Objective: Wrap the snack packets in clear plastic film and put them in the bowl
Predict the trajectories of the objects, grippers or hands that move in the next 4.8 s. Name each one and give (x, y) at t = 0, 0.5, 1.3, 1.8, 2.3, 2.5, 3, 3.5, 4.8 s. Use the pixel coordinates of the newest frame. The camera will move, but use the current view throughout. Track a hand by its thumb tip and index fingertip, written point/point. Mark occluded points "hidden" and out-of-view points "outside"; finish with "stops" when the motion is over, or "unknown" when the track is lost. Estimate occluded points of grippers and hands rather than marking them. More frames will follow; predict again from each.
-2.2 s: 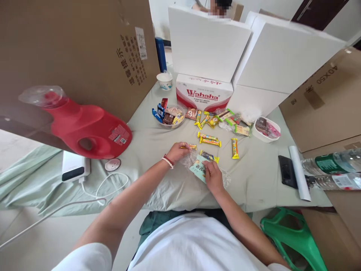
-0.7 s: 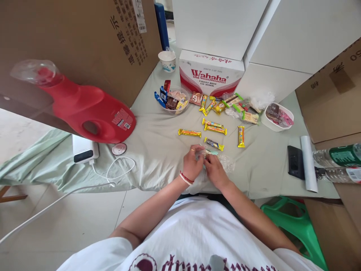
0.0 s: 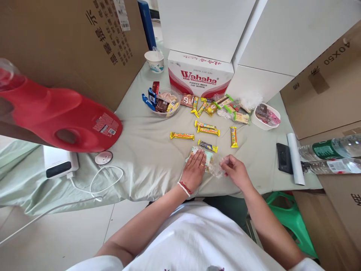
pale green snack packet: (203, 157) (200, 160) (194, 157) (202, 162) (274, 131) (273, 114) (263, 121) hidden (273, 119)
clear plastic film: (210, 162) (201, 156) (194, 155) (201, 161) (274, 130) (274, 113) hidden hidden hidden
left hand: (205, 166)/(208, 155) (196, 160)/(199, 152) (181, 159)/(179, 149) (203, 159)/(201, 153) (183, 175)/(184, 166) (167, 181)/(169, 170) (167, 182)/(173, 175) (166, 181)/(172, 175) (198, 144)/(195, 147)
right hand: (218, 163)/(221, 166) (203, 151)/(204, 155) (197, 165)/(191, 154) (208, 154)/(204, 147) (272, 129)/(278, 123) (273, 118)/(275, 109) (263, 121)/(262, 116) (258, 114)/(255, 107) (226, 149)/(228, 150)

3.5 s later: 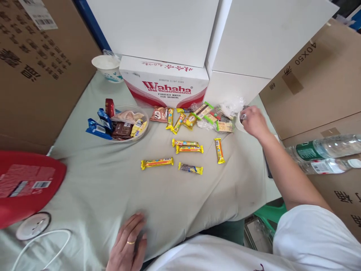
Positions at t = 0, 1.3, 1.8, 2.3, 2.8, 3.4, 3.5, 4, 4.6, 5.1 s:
clear plastic film: hidden (196, 187) (207, 192) (216, 192) (212, 199) (215, 208) (212, 208) (195, 201) (187, 209) (190, 206)
left hand: (142, 234)/(148, 223) (178, 176)/(176, 177) (176, 205)/(181, 201) (166, 182)/(173, 177) (183, 181)/(181, 180) (194, 211)/(190, 206) (187, 200)/(184, 199) (163, 180)/(162, 183) (156, 190)/(153, 175) (175, 198)/(159, 174)
right hand: (242, 122)/(238, 114) (213, 177)/(215, 174) (227, 173)/(229, 173) (221, 190)/(222, 183) (236, 197)/(237, 193) (236, 198)/(235, 193) (235, 198)/(234, 192) (225, 198)/(228, 197) (225, 192)/(218, 185) (185, 187)/(187, 185)

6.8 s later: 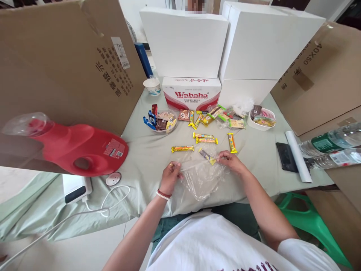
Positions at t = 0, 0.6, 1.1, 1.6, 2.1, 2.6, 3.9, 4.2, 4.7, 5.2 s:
clear plastic film: (203, 176) (207, 174) (201, 181) (207, 178) (211, 176) (209, 181) stops
pair of yellow snack bars: (205, 139) (205, 139) (205, 139) (205, 139) (205, 139) (203, 137) (215, 164) (219, 158) (198, 168) (206, 166)
dark snack bar with yellow ends: (207, 156) (207, 156) (207, 156) (207, 156) (207, 156) (207, 156) (217, 167) (222, 160) (201, 169) (206, 166)
left hand: (182, 163)/(179, 166) (190, 181)/(200, 175) (184, 172)/(190, 162) (173, 182)/(182, 168) (196, 173)/(195, 162) (196, 186)/(196, 170) (198, 179)/(196, 162) (195, 180)/(192, 162) (196, 181)/(192, 163) (195, 177)/(191, 162)
right hand: (216, 160)/(219, 159) (207, 163)/(206, 161) (212, 174)/(206, 168) (233, 189)/(224, 182) (195, 202)/(187, 196) (205, 147)/(208, 147) (221, 173)/(215, 164) (223, 166)/(218, 157) (201, 176)/(200, 164) (195, 147)/(195, 146)

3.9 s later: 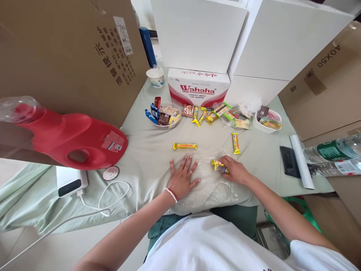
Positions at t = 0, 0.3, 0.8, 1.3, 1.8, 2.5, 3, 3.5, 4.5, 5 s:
clear plastic film: (212, 183) (212, 183) (212, 183) (212, 183) (212, 183) (212, 183) (212, 183) (206, 168) (210, 161) (208, 163)
long yellow snack bar: (185, 146) (185, 146) (185, 146) (185, 147) (193, 120) (201, 119) stops
pair of yellow snack bars: (218, 165) (222, 159) (201, 168) (209, 167) (209, 167) (209, 167) (209, 167) (209, 167) (209, 167) (202, 161)
dark snack bar with yellow ends: (221, 169) (226, 162) (203, 170) (209, 167) (209, 167) (209, 167) (209, 167) (209, 167) (209, 167) (203, 162)
left hand: (199, 179)/(198, 162) (196, 180)/(193, 162) (197, 181)/(194, 162) (196, 177)/(192, 161) (194, 177)/(192, 161) (189, 177)/(191, 160) (185, 172)/(188, 159) (181, 189)/(188, 169) (191, 157)/(186, 143) (189, 156)/(188, 156)
right hand: (223, 175)/(217, 165) (226, 167)/(221, 158) (203, 176)/(202, 164) (198, 146)/(198, 145) (195, 124)/(196, 118) (244, 129)/(244, 119) (228, 170)/(224, 155) (225, 165)/(222, 166) (199, 146)/(199, 147) (206, 170)/(197, 165)

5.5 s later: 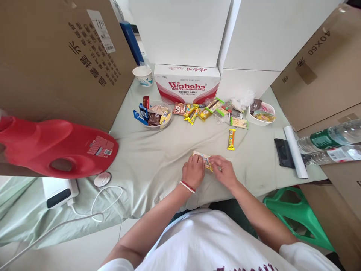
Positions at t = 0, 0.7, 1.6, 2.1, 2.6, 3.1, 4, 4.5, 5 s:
clear plastic film: (204, 161) (203, 158) (201, 160) (223, 157) (265, 107) (269, 109) stops
clear plastic film: hidden hidden hidden hidden hidden hidden (200, 160) (190, 175) (193, 181)
pair of yellow snack bars: (204, 161) (205, 161) (202, 160) (224, 157) (265, 107) (269, 109) stops
dark snack bar with yellow ends: (206, 162) hidden (204, 161) (226, 155) hidden hidden hidden hidden hidden
left hand: (204, 161)/(204, 159) (202, 161)/(204, 162) (198, 164)/(191, 151) (216, 163)/(209, 152) (168, 180)/(170, 172) (167, 181)/(170, 175) (188, 157)/(188, 160) (178, 170)/(183, 169) (195, 165)/(189, 167)
right hand: (212, 161)/(206, 161) (203, 151)/(202, 154) (208, 156)/(205, 148) (232, 156)/(232, 147) (271, 94)/(263, 102) (224, 119)/(225, 117) (220, 176)/(221, 165) (213, 156)/(210, 156) (215, 165)/(213, 173)

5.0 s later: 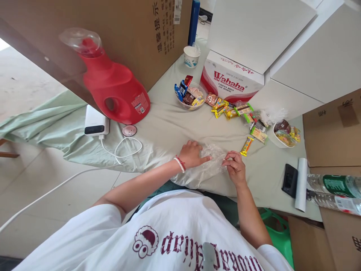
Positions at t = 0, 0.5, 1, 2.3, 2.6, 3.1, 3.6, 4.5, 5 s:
clear plastic film: (208, 164) (215, 163) (220, 168) (221, 159) stops
long yellow snack bar: (221, 110) (221, 110) (221, 110) (221, 110) (221, 110) (216, 112) (215, 125) (212, 154) (209, 154)
yellow and orange snack bar: (246, 146) (246, 146) (246, 146) (247, 147) (243, 138) hidden hidden (214, 153) (211, 154)
left hand: (208, 154)/(201, 153) (197, 134)/(197, 135) (201, 140)/(204, 135) (204, 155)/(205, 141) (203, 155)/(205, 141) (203, 155)/(205, 141) (208, 157)/(208, 142) (203, 157)/(205, 141) (203, 157)/(205, 141)
right hand: (226, 161)/(222, 167) (238, 176)/(232, 178) (227, 151)/(229, 149) (246, 147)/(251, 145) (242, 142)/(243, 138) (221, 111)/(217, 109) unknown

